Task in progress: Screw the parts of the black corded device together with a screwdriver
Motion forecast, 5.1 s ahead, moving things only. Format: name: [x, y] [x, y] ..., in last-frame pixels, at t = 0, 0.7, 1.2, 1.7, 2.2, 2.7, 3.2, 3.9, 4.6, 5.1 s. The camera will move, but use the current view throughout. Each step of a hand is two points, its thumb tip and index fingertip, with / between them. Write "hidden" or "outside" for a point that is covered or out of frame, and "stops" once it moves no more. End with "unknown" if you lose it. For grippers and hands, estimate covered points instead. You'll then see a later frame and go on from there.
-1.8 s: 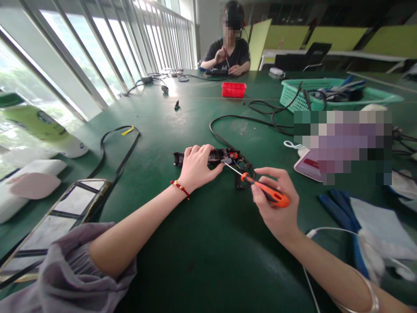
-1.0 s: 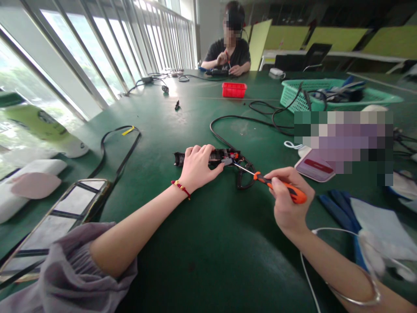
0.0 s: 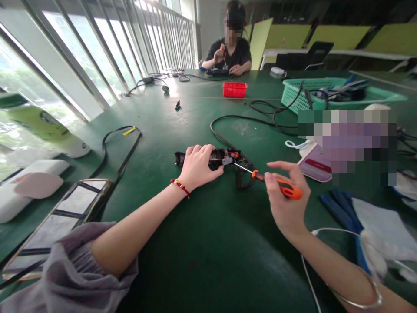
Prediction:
orange and black screwdriver: [269, 181] [247, 191] [233, 200] [232, 199] [257, 177] [254, 174] [249, 176] [249, 177] [256, 172] [248, 176]
black corded device: [216, 158] [209, 159] [136, 136] [151, 135] [169, 135] [223, 160] [219, 159] [219, 159] [219, 159] [216, 161]
left hand: [221, 166]/[215, 154] [209, 170]/[205, 164] [149, 152]/[139, 153] unknown
right hand: [262, 177]/[271, 167] [236, 201]/[235, 183] [230, 212]/[221, 203] [229, 212]/[221, 202] [246, 185]/[243, 174] [246, 185]/[243, 167] [243, 188]/[238, 170] [243, 188]/[238, 170] [247, 185]/[244, 167] [243, 189]/[237, 172]

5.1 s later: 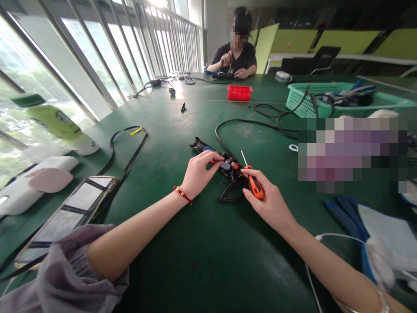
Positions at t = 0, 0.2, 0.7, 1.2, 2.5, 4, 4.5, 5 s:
orange and black screwdriver: [251, 177] [252, 178] [251, 178] [250, 179] [250, 179] [260, 175] [269, 189] [267, 189]
left hand: [220, 163]/[223, 164] [221, 164]/[224, 166] [220, 165]/[224, 165] [211, 175]/[223, 162] [224, 183]/[225, 184] [227, 169]/[225, 154] [222, 172]/[219, 155] [222, 173]/[218, 157]
right hand: [246, 191]/[241, 173] [246, 191]/[241, 173] [246, 191]/[241, 174] [246, 193]/[240, 175] [245, 192]/[239, 176] [251, 184]/[254, 166] [266, 193]/[267, 191] [265, 191]/[266, 189]

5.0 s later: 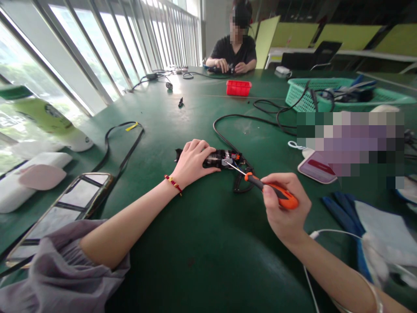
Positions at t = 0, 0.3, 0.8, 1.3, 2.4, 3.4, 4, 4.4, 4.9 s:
right hand: [262, 187]/[264, 186] [261, 186]/[264, 183] [255, 192]/[269, 179] [255, 196]/[272, 181] [251, 199]/[265, 185] [258, 195]/[272, 175] [260, 195]/[261, 179] [253, 194]/[260, 179] [254, 197]/[272, 178]

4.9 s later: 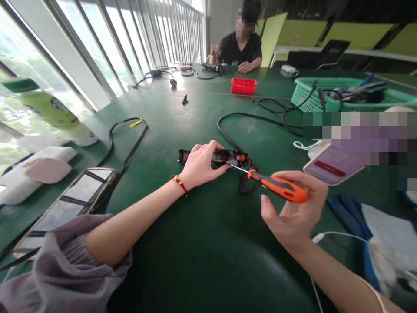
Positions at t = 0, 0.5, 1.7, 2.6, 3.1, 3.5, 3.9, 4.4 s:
orange and black screwdriver: [268, 183] [267, 193] [266, 192] [267, 184] [265, 192] [267, 186] [265, 189] [267, 184]
right hand: [261, 197]/[282, 178] [259, 197]/[271, 178] [261, 194]/[266, 181] [261, 197]/[280, 174] [260, 195]/[265, 178] [262, 190]/[263, 179] [260, 191]/[265, 177] [260, 193]/[273, 174]

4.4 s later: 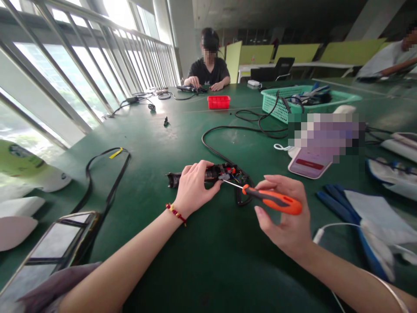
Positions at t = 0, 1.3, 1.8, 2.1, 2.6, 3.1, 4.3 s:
orange and black screwdriver: [262, 196] [267, 201] [266, 184] [269, 195] [255, 206] [235, 220] [257, 185]
black corded device: [210, 176] [210, 175] [210, 174] [210, 175] [209, 175] [150, 170] [187, 171]
left hand: [219, 181]/[213, 169] [220, 181]/[215, 164] [220, 180]/[215, 164] [219, 181]/[215, 164] [207, 181]/[207, 173] [151, 181]/[141, 180] [182, 182]/[180, 170]
right hand: [258, 206]/[265, 185] [264, 203]/[258, 201] [261, 196]/[268, 178] [261, 193]/[262, 183] [246, 215]/[243, 209] [238, 235]/[227, 227] [248, 196]/[246, 182]

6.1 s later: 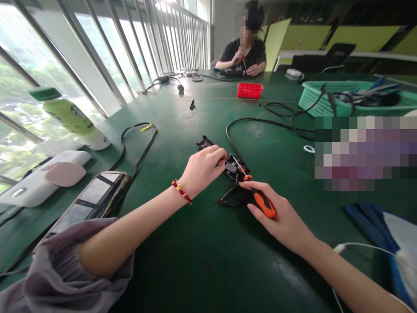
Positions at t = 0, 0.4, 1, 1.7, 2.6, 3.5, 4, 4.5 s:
orange and black screwdriver: [255, 191] [255, 191] [255, 191] [255, 191] [257, 190] [284, 187] [285, 194] [284, 189]
left hand: [222, 162]/[225, 163] [227, 161]/[229, 163] [230, 164]/[231, 166] [232, 166]/[229, 165] [229, 164]/[235, 162] [232, 171]/[238, 161] [237, 170]/[225, 158] [238, 172]/[223, 160]
right hand: [251, 206]/[244, 187] [250, 205]/[244, 185] [250, 204]/[243, 186] [250, 205]/[244, 187] [253, 202]/[247, 184] [283, 196]/[291, 184] [284, 198]/[288, 190] [283, 198]/[287, 188]

